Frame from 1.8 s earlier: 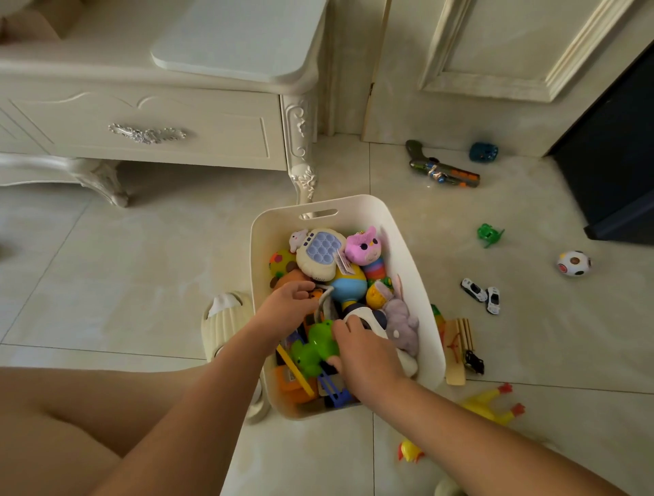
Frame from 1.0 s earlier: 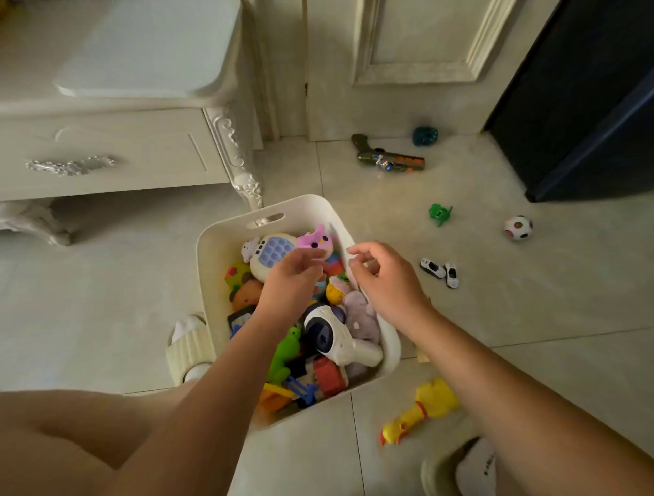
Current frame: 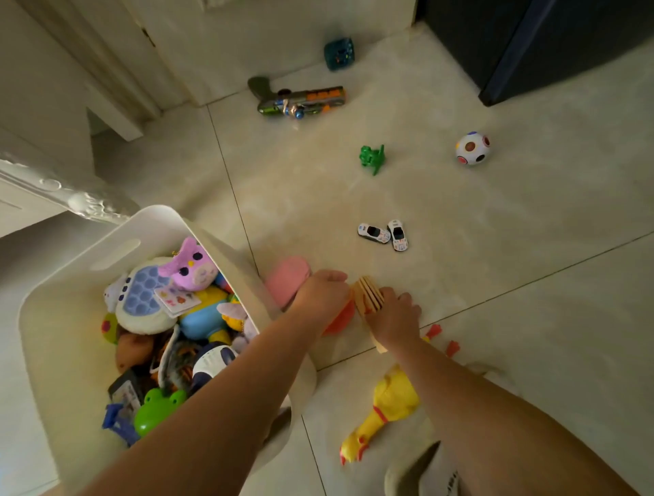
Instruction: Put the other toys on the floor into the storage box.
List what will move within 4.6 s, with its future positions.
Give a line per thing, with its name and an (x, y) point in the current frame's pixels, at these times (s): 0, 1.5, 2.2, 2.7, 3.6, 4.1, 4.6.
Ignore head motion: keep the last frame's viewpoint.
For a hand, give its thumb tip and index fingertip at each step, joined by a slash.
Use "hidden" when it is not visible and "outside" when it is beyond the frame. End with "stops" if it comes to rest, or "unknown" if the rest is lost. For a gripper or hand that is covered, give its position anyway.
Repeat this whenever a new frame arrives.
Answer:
wooden clapper with red string: (371, 305) (266, 311) (79, 400) (85, 402) (196, 307) (226, 291) (250, 305)
yellow rubber chicken: (393, 397) (375, 302) (70, 357) (68, 417) stops
left hand: (341, 289)/(346, 278) (266, 268)/(285, 277) (18, 378)/(61, 374) (13, 384)/(37, 380) (91, 340)/(146, 327) (108, 348)/(128, 337) (154, 327)/(166, 312)
right hand: (367, 310)/(381, 295) (390, 313)/(386, 278) (64, 356)/(98, 309) (77, 415)/(83, 400) (156, 352)/(150, 290) (208, 324)/(204, 294) (333, 273)/(336, 255)

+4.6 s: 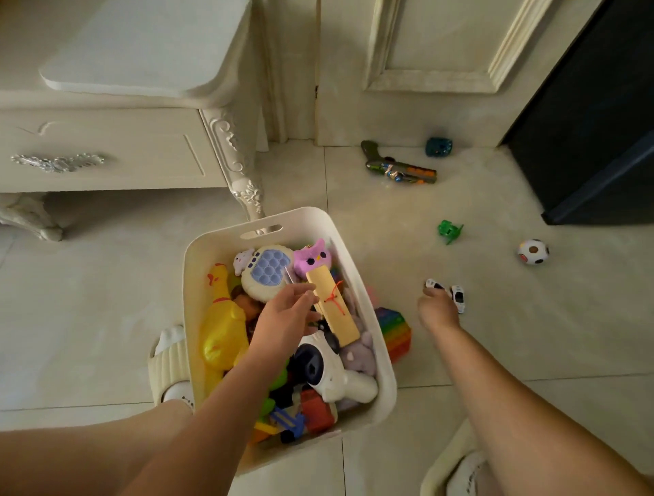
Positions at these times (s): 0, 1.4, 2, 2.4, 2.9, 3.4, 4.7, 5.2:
white storage box: (286, 332) (306, 288) (352, 259) (346, 260) stops
rainbow pop-it toy: (393, 332) (395, 308) (480, 235) (390, 258) (381, 263) (322, 306) (353, 213) (353, 213)
pink flat case: (372, 298) (387, 274) (483, 187) (367, 235) (344, 247) (349, 241) (348, 255) (351, 253)
left hand: (312, 290)/(317, 284) (379, 249)/(391, 241) (423, 200)/(416, 210) (343, 249)/(344, 247) (312, 260)/(324, 251) (293, 257)/(305, 249) (320, 254)/(326, 240) (480, 205)/(491, 199)
right hand: (424, 305)/(424, 293) (395, 270)/(400, 273) (503, 188)/(510, 194) (398, 206)/(404, 208) (406, 223)/(401, 228) (319, 259)/(315, 260) (367, 240)/(358, 225) (562, 196)/(537, 190)

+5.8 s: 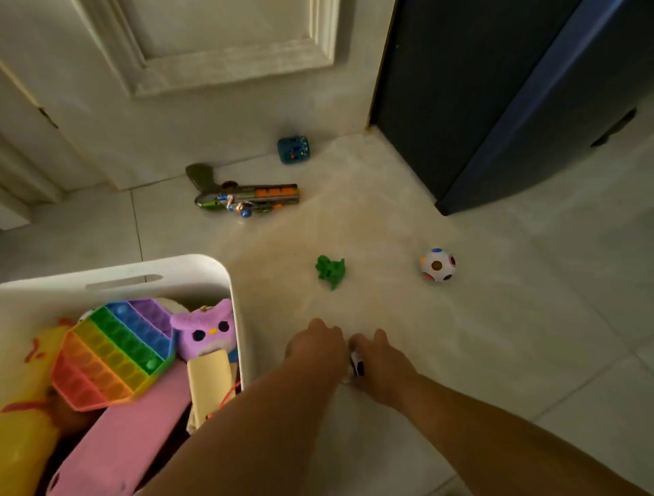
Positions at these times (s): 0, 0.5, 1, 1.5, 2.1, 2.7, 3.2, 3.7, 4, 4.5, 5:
white toy car: hidden hidden hidden hidden (104, 315) (81, 427) (100, 484) outside outside outside hidden
white toy car: (357, 363) hidden hidden hidden (277, 298) hidden hidden outside outside outside outside
small green toy figure: (330, 270) (330, 270) (335, 272) (333, 291) (267, 260) (182, 295) (173, 303) (180, 300) stops
left hand: (340, 358)/(333, 337) (333, 366)/(333, 362) (323, 357)/(331, 334) (317, 339)/(320, 320) (142, 308)/(144, 289) (116, 422)/(113, 390) (119, 478)/(134, 433) outside/(117, 467) outside outside (265, 306)/(284, 296)
right hand: (351, 370)/(351, 347) (347, 280)/(337, 257) (338, 297)/(333, 285) (335, 311)/(327, 293) (248, 289)/(249, 230) (186, 300)/(170, 266) (166, 323)/(143, 282) outside/(158, 484) outside outside (288, 286)/(279, 279)

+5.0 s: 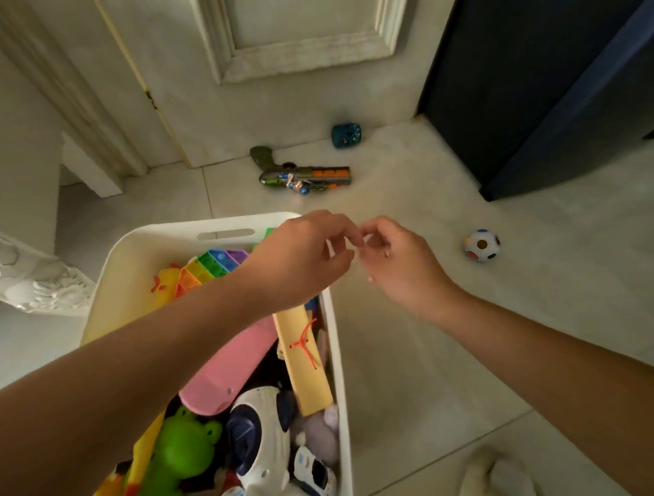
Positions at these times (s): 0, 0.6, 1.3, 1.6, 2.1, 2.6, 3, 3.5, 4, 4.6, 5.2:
white puzzle ball with colored dots: (481, 245) (474, 240) (314, 157) (293, 183) (298, 186) (257, 138) (47, 322) (114, 370) (253, 352) (267, 362) (268, 361)
green and orange toy gun: (302, 176) (302, 176) (302, 176) (292, 174) (302, 185) (322, 117) (219, 297) (230, 381) (235, 373) (241, 379) (212, 322)
left hand: (356, 249)/(372, 242) (395, 257)/(397, 230) (336, 171)/(320, 142) (311, 195)/(296, 166) (314, 198)/(300, 171) (283, 166)/(261, 119) (112, 323)/(72, 294) (169, 384)/(117, 314) (230, 440)/(226, 329) (236, 439)/(237, 355) (312, 189)/(318, 169)
right hand: (365, 242)/(358, 235) (460, 257)/(470, 231) (353, 167)/(343, 183) (311, 182)/(319, 157) (314, 220)/(331, 195) (325, 173)/(347, 146) (197, 416)/(227, 305) (201, 404)/(192, 355) (238, 382)/(240, 315) (275, 391)/(258, 321) (363, 199)/(360, 177)

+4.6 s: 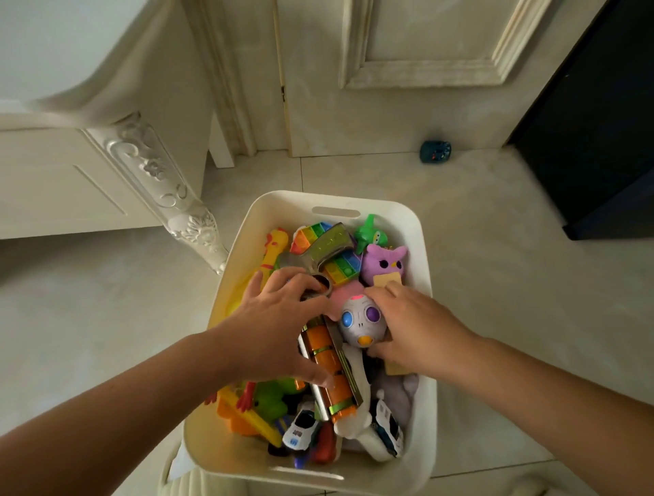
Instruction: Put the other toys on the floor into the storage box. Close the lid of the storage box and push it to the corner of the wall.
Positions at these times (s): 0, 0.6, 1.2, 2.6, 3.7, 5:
white storage box: (317, 343) (317, 343) (317, 343) (317, 343) (317, 343) (400, 274)
white puzzle ball with colored dots: (363, 321) (382, 306) stops
green and orange toy gun: (322, 337) (304, 284) stops
teal bead puzzle toy: (435, 152) (435, 152) (435, 152) (470, 175) (336, 326) (336, 326)
left hand: (347, 366)/(344, 306) (424, 186)/(430, 170) (401, 228)/(399, 189) (469, 209)/(476, 169) outside/(391, 433) (305, 346)/(298, 332)
right hand: (366, 346)/(359, 286) (458, 206)/(457, 187) (425, 206)/(430, 177) (451, 173)/(474, 157) (451, 314)/(411, 301) (386, 360)/(418, 344)

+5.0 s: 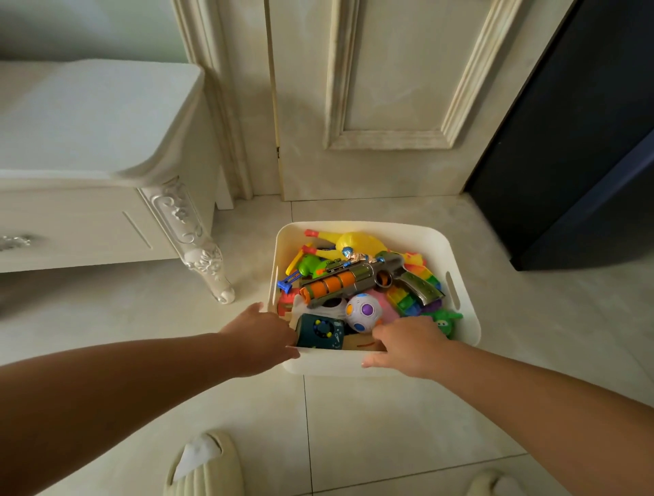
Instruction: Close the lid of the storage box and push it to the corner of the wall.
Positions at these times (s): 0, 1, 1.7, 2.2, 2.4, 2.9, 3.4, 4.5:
white storage box: (373, 297) (358, 324) (358, 324) (358, 324) (358, 324) (358, 324) (375, 325) (348, 199)
white box lid: (92, 118) (66, 109) (311, 233) (369, 277) (369, 288) (376, 287) (369, 269) (349, 174)
left hand: (297, 352)/(291, 343) (128, 184)/(131, 151) (323, 263)/(341, 260) (255, 322)/(313, 298) (270, 341)/(296, 290) (303, 325)/(279, 302) (300, 299)/(293, 310) (303, 198)/(297, 208)
right hand: (360, 360)/(386, 349) (310, 254)/(311, 258) (429, 217)/(418, 235) (449, 298)/(465, 314) (447, 311)/(466, 337) (450, 323)/(475, 345) (441, 304)/(444, 322) (414, 194)/(422, 183)

